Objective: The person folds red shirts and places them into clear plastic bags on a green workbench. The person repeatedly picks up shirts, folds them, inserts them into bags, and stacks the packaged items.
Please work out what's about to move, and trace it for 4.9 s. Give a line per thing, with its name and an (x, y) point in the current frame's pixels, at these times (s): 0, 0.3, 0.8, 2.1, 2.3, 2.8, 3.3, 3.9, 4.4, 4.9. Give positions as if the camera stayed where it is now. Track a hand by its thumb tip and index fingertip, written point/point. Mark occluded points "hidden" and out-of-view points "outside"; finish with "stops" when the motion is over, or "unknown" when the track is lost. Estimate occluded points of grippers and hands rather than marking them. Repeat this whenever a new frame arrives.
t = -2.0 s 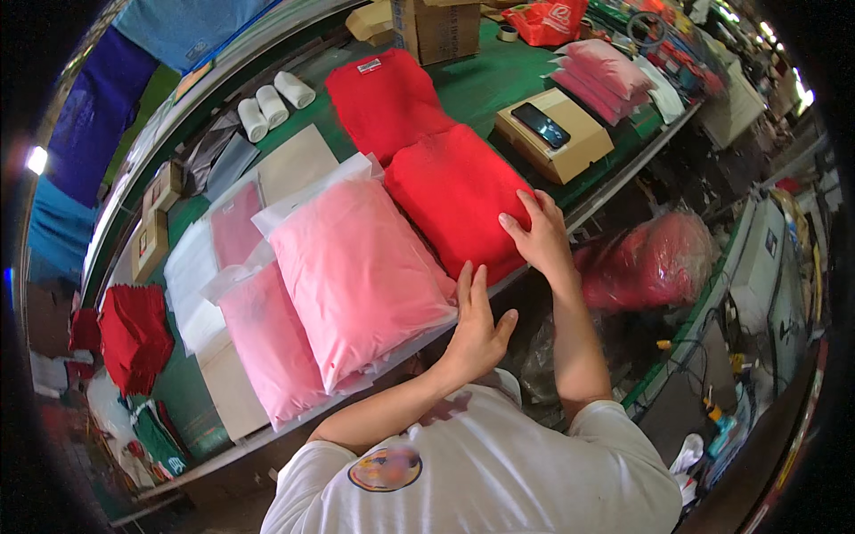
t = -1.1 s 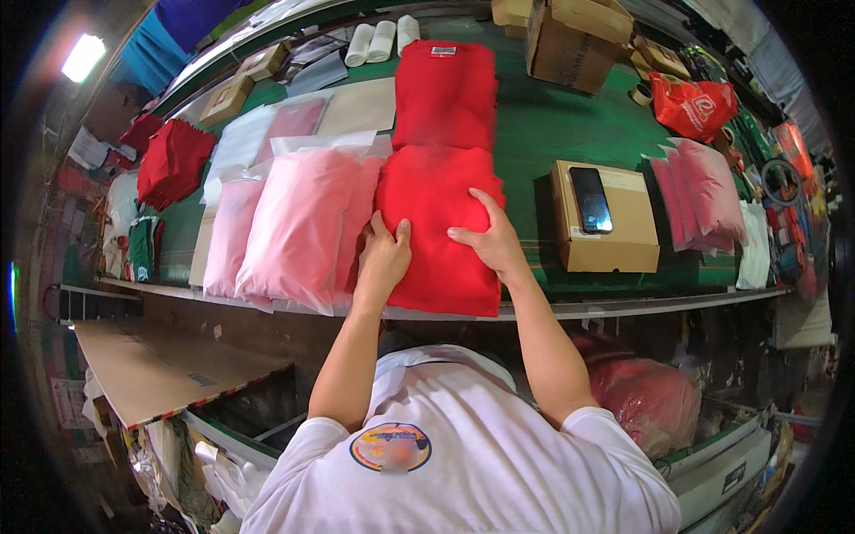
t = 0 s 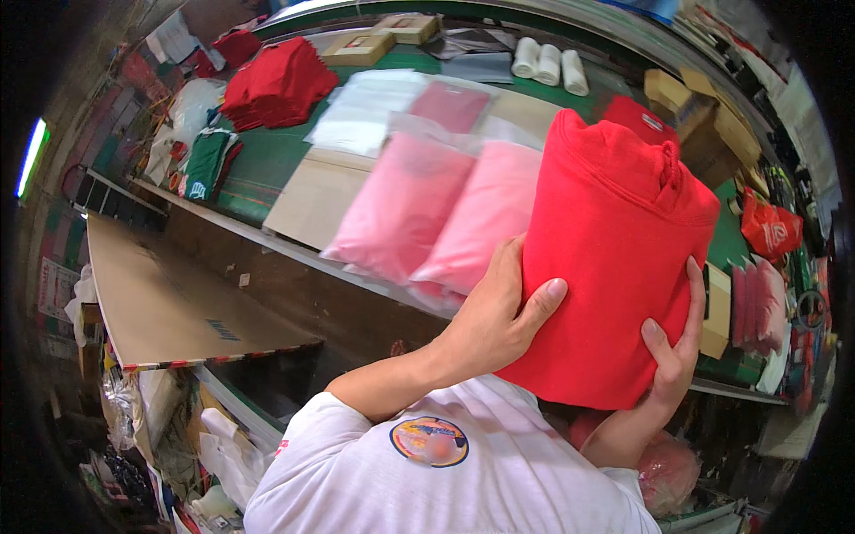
folded red hoodie: (608, 260) (381, 215) (283, 199) (326, 185) (326, 185) (326, 185) (334, 196) (343, 204) (324, 138) (342, 176)
frosted plastic bag with handle: (367, 111) (367, 111) (367, 111) (375, 116) (370, 118) (307, 153) (299, 162) stops
left hand: (563, 283)/(540, 239) (324, 235)/(331, 209) (247, 208)/(256, 202) (341, 144)/(337, 135) (342, 134)/(343, 129) (274, 182)/(274, 177) (292, 180)/(294, 176) (347, 168)/(348, 169) (305, 170)/(300, 144) (326, 177)/(327, 175)
right hand: (646, 325)/(687, 260) (422, 272)/(471, 193) (289, 223)/(314, 174) (395, 158)/(412, 156) (400, 149)/(418, 142) (318, 186)/(327, 180) (362, 173)/(380, 165) (373, 182)/(411, 177) (341, 174)/(355, 149) (357, 191)/(386, 185)

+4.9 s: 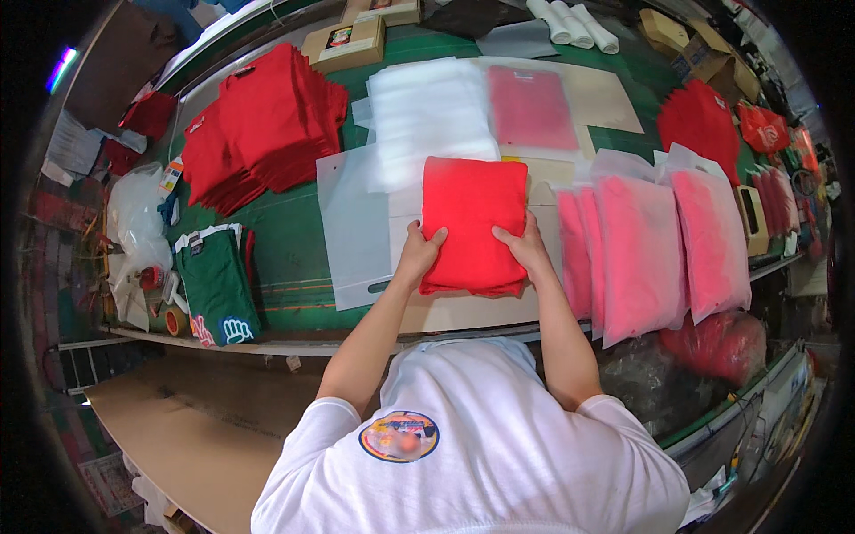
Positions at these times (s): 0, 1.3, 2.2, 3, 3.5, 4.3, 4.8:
folded red hoodie: (473, 224) (467, 263) (467, 259) (471, 256) (483, 257) (488, 300) (485, 323)
left hand: (444, 232)/(423, 225) (458, 230)/(433, 217) (450, 204)/(432, 217) (391, 289)/(392, 286) (431, 283)/(423, 282) (436, 282)/(434, 264) (428, 269)/(434, 256)
right hand: (500, 235)/(520, 215) (469, 239)/(491, 209) (442, 263)/(466, 209) (462, 248)/(451, 205) (474, 253)/(455, 212) (487, 309)/(456, 265) (487, 334)/(447, 301)

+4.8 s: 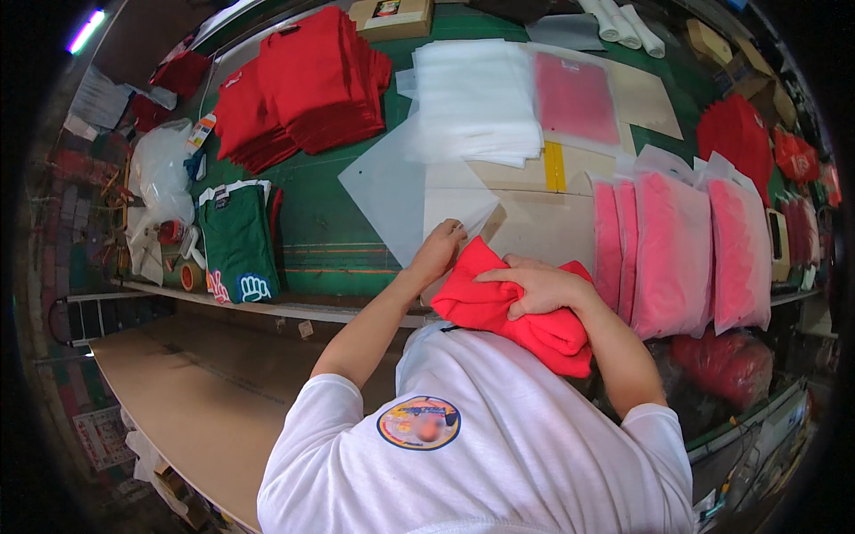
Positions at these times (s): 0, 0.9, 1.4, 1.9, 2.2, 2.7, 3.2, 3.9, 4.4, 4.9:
folded red hoodie: (514, 304) (518, 277) (514, 276) (514, 254) (501, 248) (499, 244) (490, 241) (487, 229) (494, 221) (504, 212)
frosted plastic bag with handle: (417, 194) (425, 195) (433, 194) (457, 147) (452, 142) (447, 162) (453, 162) (453, 162) (453, 162) (466, 144)
left hand: (460, 245)/(467, 232) (467, 257)/(480, 232) (462, 259)/(481, 225) (456, 235)/(470, 204) (482, 241)/(509, 218) (459, 248)/(458, 211) (452, 249)/(447, 247) (488, 243)/(478, 235) (494, 238)/(502, 235) (458, 201)/(455, 197)
right hand: (514, 316)/(478, 278) (517, 278)/(490, 245) (513, 273)/(498, 232) (497, 253)/(495, 211) (482, 251)/(497, 222) (478, 238)/(482, 206) (520, 259)/(550, 226) (483, 311)/(485, 254) (495, 287)/(502, 244) (512, 274)/(529, 238)

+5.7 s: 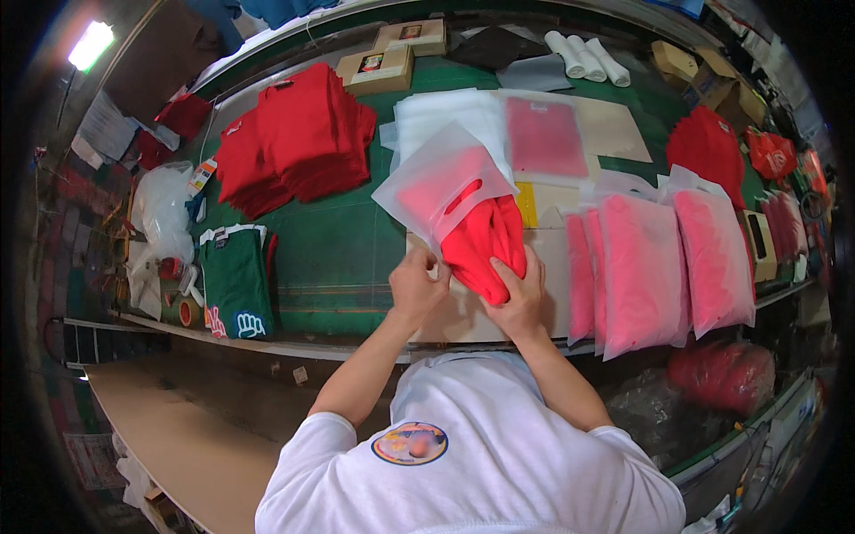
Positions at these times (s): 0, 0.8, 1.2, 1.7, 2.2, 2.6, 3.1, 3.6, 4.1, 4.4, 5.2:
folded red hoodie: (473, 224) (482, 218) (472, 213) (475, 212) (473, 207) (481, 207) (457, 238) (457, 234) (465, 235) (456, 236) (458, 241)
frosted plastic bag with handle: (446, 190) (465, 177) (455, 177) (463, 187) (465, 182) (478, 207) (461, 250) (461, 248) (469, 243) (460, 242) (462, 247)
left hand: (444, 262)/(437, 258) (457, 230)/(456, 212) (460, 247)/(462, 216) (460, 266)/(460, 247) (496, 242)/(501, 217) (523, 311)/(535, 282) (449, 259)/(444, 243) (429, 213)/(428, 194) (431, 209)/(433, 191) (445, 210)/(452, 190) (449, 211)/(449, 193)
right hand: (487, 287)/(496, 256) (491, 283)/(500, 253) (486, 282)/(501, 248) (493, 273)/(516, 240) (482, 267)/(507, 241) (490, 279)/(505, 255) (479, 307)/(478, 282) (463, 268)/(472, 232) (455, 240)/(473, 211) (446, 240)/(462, 214) (461, 263)/(483, 226)

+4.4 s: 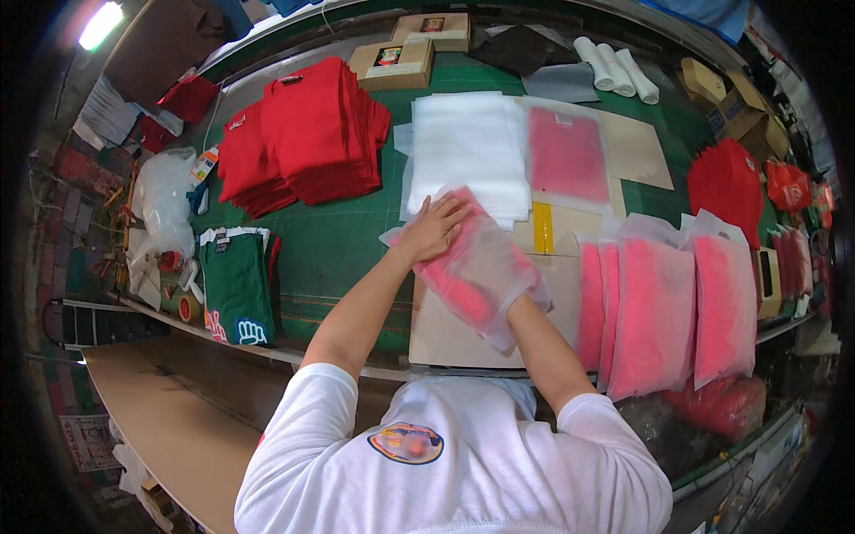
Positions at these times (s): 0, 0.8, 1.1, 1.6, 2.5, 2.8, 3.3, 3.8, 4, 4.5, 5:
frosted plastic bag with handle: (472, 266) (473, 273) (475, 276) (475, 282) (485, 277) (483, 275) (483, 273) (479, 279) (469, 284) stops
left hand: (458, 228)/(467, 207) (462, 229)/(463, 209) (451, 238)/(451, 218) (428, 252)/(433, 234) (470, 322)/(471, 316) (473, 330)/(475, 335) (470, 332)/(465, 342) (450, 337)/(443, 345) (431, 335)/(427, 339) (432, 332)/(430, 329) (431, 331)/(427, 331)
right hand: (457, 260)/(475, 233) (471, 285)/(496, 248) (476, 299)/(506, 262) (463, 331)/(460, 291) (485, 323)/(487, 294) (474, 320)/(482, 289) (473, 315)/(469, 286) (464, 321)/(460, 290) (452, 345)/(444, 308) (449, 333)/(432, 314) (462, 337)/(464, 303)

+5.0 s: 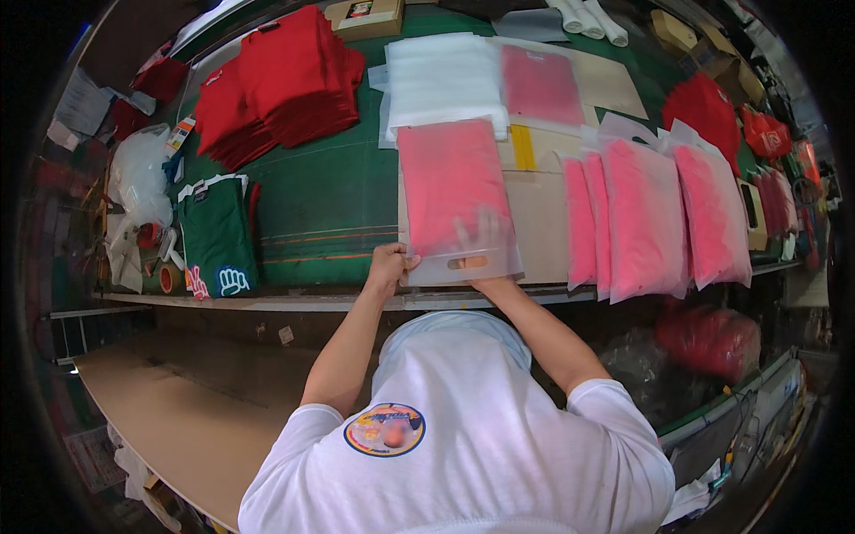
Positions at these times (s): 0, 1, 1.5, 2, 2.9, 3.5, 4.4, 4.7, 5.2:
left hand: (419, 257)/(414, 257) (415, 252)/(412, 255) (414, 258)/(414, 258) (411, 257)/(411, 257) (394, 237)/(384, 230) (395, 233)/(373, 231) (410, 234)/(395, 224) (418, 234)/(407, 224) (428, 233)/(409, 222)
right hand: (452, 259)/(451, 220) (435, 281)/(422, 246) (424, 247)/(406, 235) (412, 244)/(400, 238) (395, 225)/(392, 224) (395, 229)/(390, 227) (389, 223)/(387, 222) (388, 220)/(385, 219) (384, 217)/(382, 216)

